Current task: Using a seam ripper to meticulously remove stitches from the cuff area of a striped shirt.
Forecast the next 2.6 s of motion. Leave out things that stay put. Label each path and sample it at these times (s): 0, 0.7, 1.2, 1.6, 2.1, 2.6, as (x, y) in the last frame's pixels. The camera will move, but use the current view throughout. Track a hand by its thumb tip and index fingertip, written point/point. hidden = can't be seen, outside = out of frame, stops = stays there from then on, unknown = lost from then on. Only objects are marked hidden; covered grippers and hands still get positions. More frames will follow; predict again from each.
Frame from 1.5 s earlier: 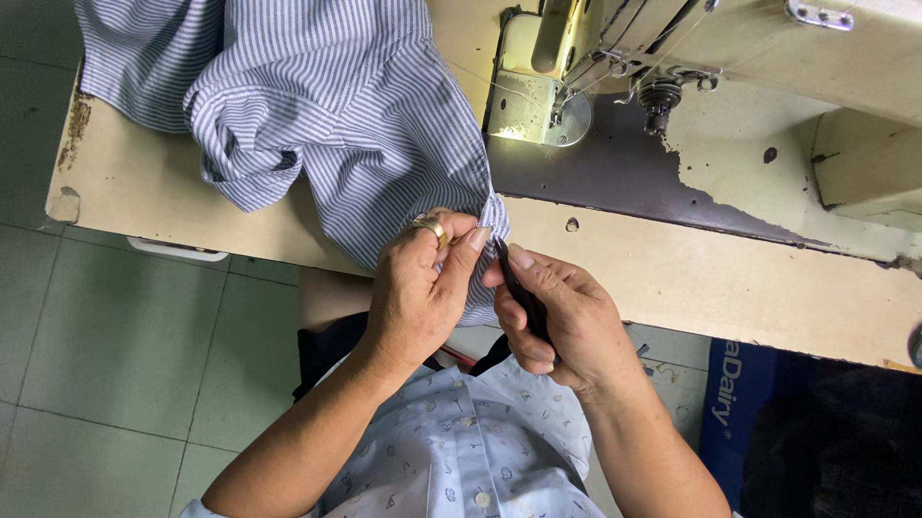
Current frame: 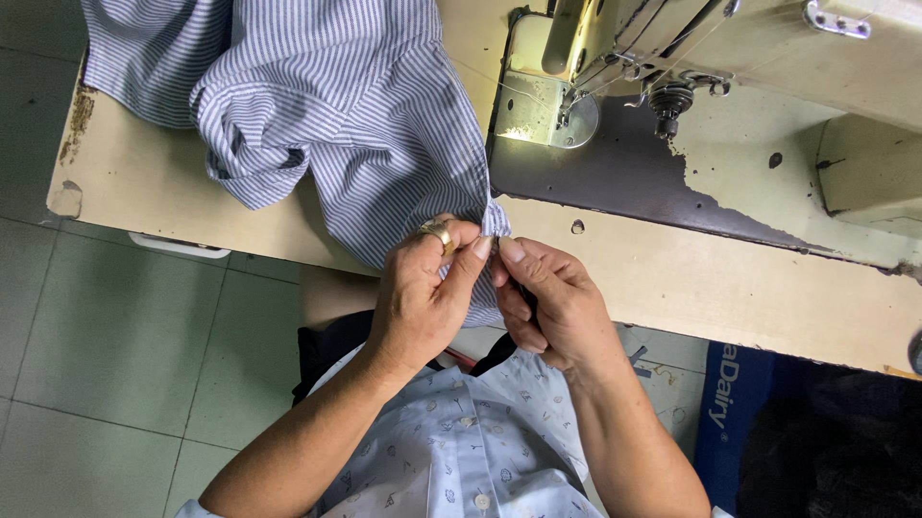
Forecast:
black thread snips: (520, 288) (549, 236) (547, 241) (523, 248) (541, 227) (544, 241)
left hand: (487, 244)/(486, 258) (473, 243)/(489, 253) (481, 240)/(478, 253) (469, 241)/(469, 260) stops
right hand: (512, 251)/(495, 286) (510, 239)/(509, 248) (507, 237)/(500, 241) (490, 247)/(498, 249) (493, 226)/(492, 228) (484, 242)/(503, 246)

